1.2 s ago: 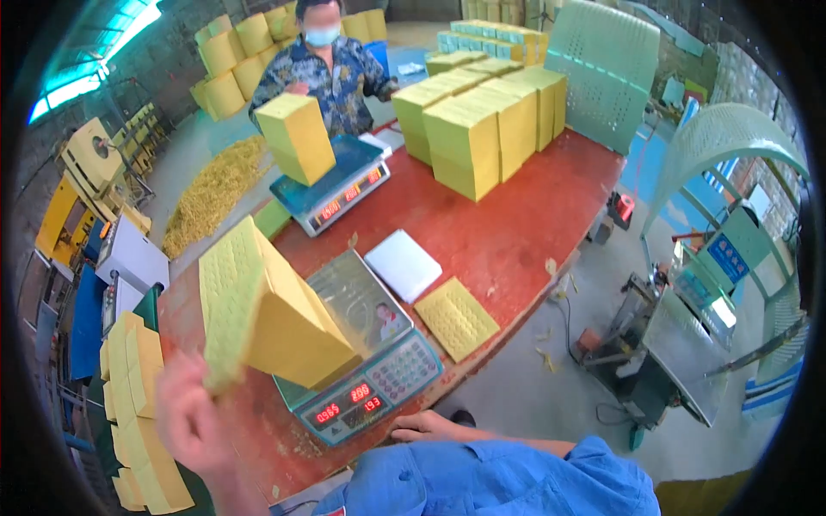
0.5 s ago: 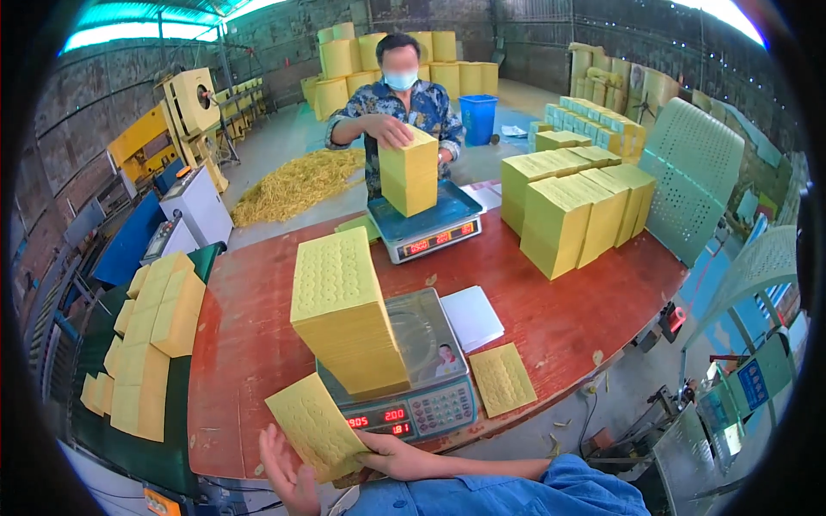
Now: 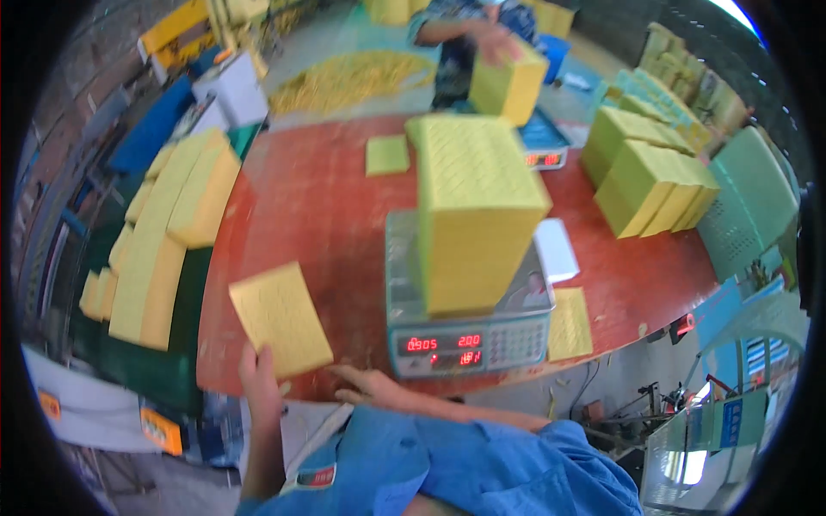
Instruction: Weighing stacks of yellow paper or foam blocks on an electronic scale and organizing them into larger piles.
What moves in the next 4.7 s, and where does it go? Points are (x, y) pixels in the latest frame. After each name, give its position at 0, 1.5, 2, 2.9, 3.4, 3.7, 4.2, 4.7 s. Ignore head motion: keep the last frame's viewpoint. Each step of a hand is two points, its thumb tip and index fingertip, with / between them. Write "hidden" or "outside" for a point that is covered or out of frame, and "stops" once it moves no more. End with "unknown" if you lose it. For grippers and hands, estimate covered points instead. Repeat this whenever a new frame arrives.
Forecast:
tall stack of yellow embossed paper: (475, 213) (475, 213) (475, 213) (475, 213) (453, 218) (484, 244) (520, 245) (590, 228)
thin bunch of yellow embossed sheets: (280, 320) (561, 155) stops
left hand: (265, 351)/(271, 340) (290, 282)/(293, 286) (319, 352)/(321, 354) (343, 195)/(370, 193) (422, 156)/(432, 168) (441, 181)/(456, 194) (509, 184)/(511, 197) (576, 180)/(568, 188)
right hand: (339, 398)/(329, 375) (350, 407)/(342, 393) (421, 437)/(415, 430) (515, 259)/(500, 252) (483, 201)/(464, 208) (511, 246)/(499, 238) (539, 305)/(526, 301) (592, 275)/(578, 265)

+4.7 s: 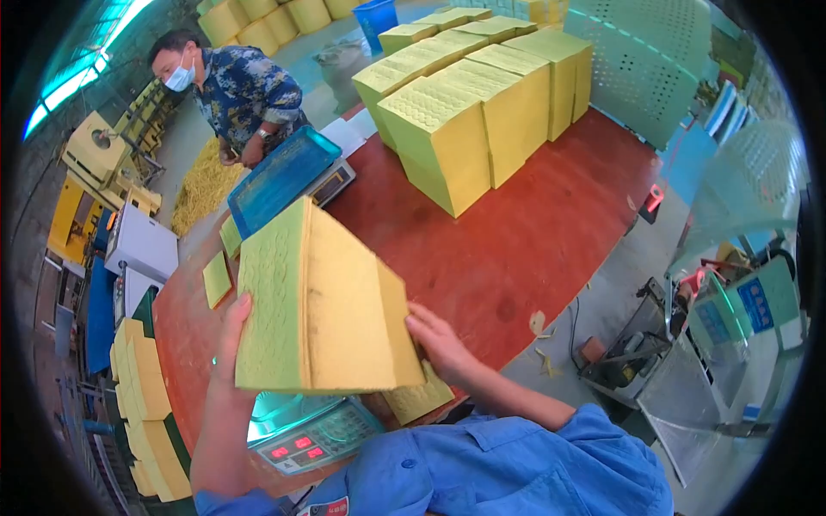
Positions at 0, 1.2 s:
tall stack of yellow embossed paper: (325, 307) (386, 201)
left hand: (245, 295)/(275, 280) (360, 175)/(373, 178)
right hand: (407, 318)/(395, 304) (440, 252)/(442, 254)

